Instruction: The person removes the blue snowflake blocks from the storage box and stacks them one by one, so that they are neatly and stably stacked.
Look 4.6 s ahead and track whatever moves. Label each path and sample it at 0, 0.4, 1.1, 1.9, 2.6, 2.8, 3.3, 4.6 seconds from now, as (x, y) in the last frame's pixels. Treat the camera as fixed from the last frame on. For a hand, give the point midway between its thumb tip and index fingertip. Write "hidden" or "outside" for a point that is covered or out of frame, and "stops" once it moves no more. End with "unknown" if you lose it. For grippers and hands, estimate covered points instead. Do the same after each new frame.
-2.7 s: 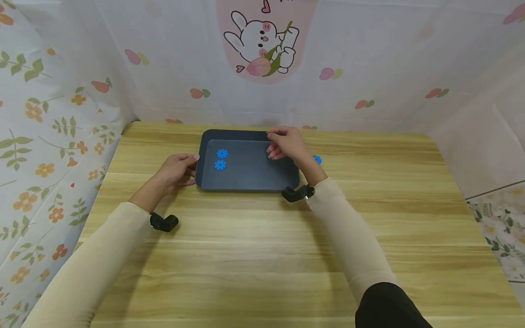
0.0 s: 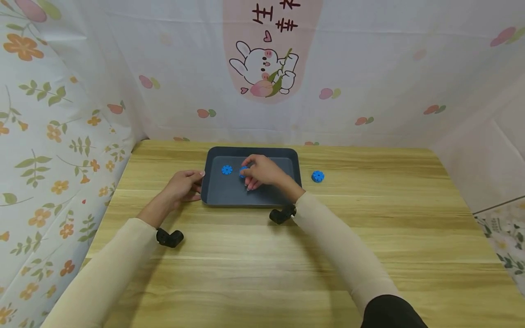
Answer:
blue snowflake block: (244, 171) (259, 172) (292, 165) (318, 172) stops
right hand: (243, 170) (260, 169) (295, 160) (323, 167) (323, 170) (323, 171) (324, 163) (263, 150)

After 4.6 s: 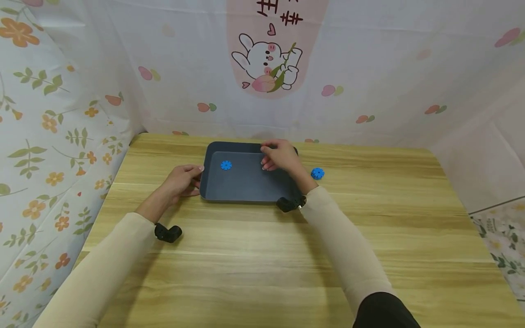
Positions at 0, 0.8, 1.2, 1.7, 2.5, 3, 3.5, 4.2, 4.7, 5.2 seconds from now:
blue snowflake block: (226, 165) (226, 165) (226, 165) (226, 166) (229, 168) (243, 173) (264, 167) (305, 160) (318, 168) (318, 171)
right hand: (263, 147) (234, 162) (230, 164) (227, 166) (232, 169) (244, 172) (266, 165) (308, 157) (322, 164) (324, 167)

